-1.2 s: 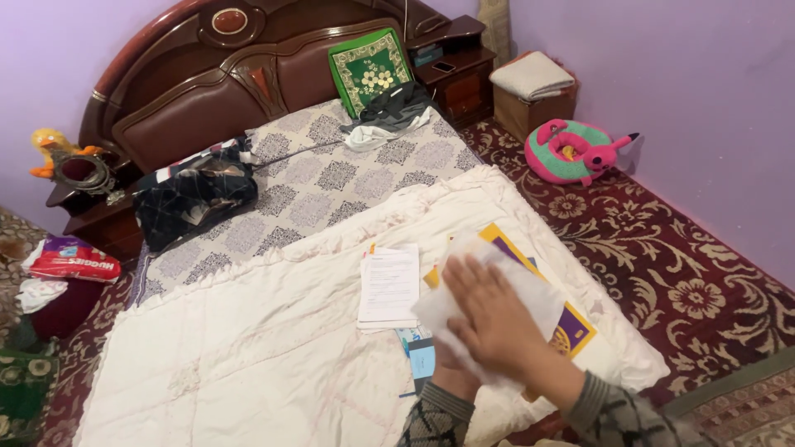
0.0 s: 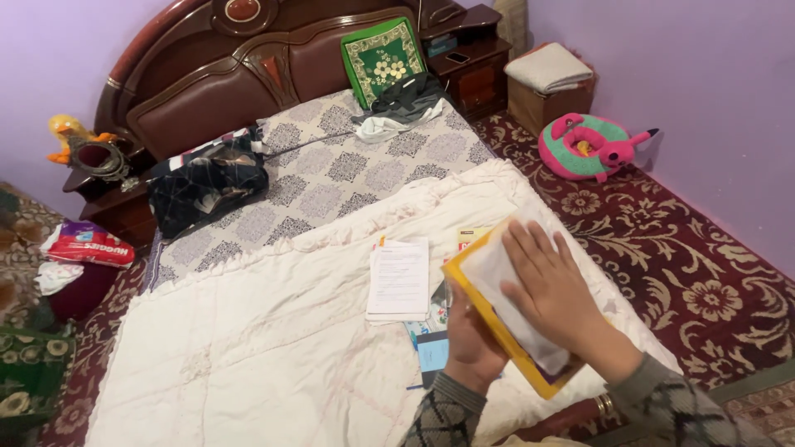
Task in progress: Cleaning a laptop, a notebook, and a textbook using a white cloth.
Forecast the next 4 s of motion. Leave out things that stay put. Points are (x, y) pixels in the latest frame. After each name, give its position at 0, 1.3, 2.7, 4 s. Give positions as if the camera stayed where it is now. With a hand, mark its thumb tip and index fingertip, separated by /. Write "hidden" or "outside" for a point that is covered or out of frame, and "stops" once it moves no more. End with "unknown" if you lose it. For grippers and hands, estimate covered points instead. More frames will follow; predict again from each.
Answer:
purple and yellow General Knowledge textbook: (514, 310) (512, 290) (508, 294) (483, 266)
white cleaning cloth: (512, 293) (530, 305) (552, 260) (502, 271)
left hand: (448, 281)/(493, 257) (459, 286)/(500, 272) (445, 280)/(481, 262) (459, 270)/(465, 250)
right hand: (505, 286)/(507, 235) (486, 347)/(493, 325) (556, 247)/(545, 231) (512, 315)/(503, 291)

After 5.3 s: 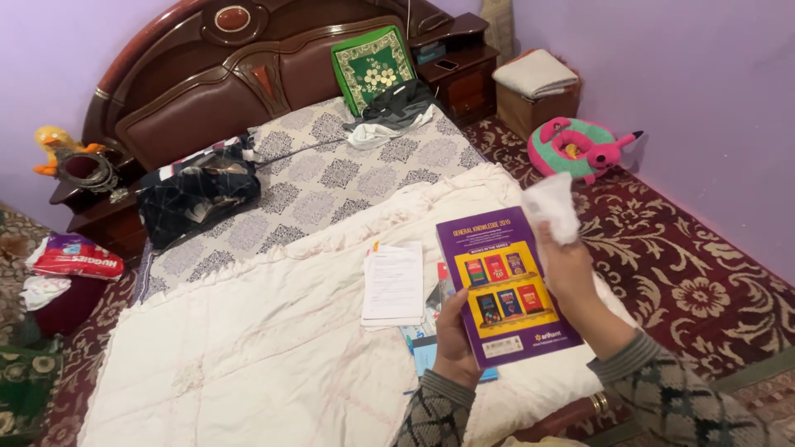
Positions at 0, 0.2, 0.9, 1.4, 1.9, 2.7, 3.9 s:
purple and yellow General Knowledge textbook: (509, 287) (511, 291) (500, 287) (497, 287) (504, 291) (511, 297) (519, 303)
white cleaning cloth: (551, 207) (507, 231) (486, 247) (442, 304) (485, 243) (461, 277) (484, 251)
left hand: (468, 287)/(493, 273) (464, 286)/(494, 270) (438, 283)/(482, 268) (444, 284)/(486, 264) (446, 282)/(485, 262) (458, 285)/(491, 262) (465, 286)/(505, 267)
right hand: (549, 223)/(534, 218) (487, 265)/(518, 228) (499, 274)/(488, 246) (435, 339)/(426, 288) (473, 276)/(485, 228) (454, 310)/(464, 248) (475, 279)/(497, 234)

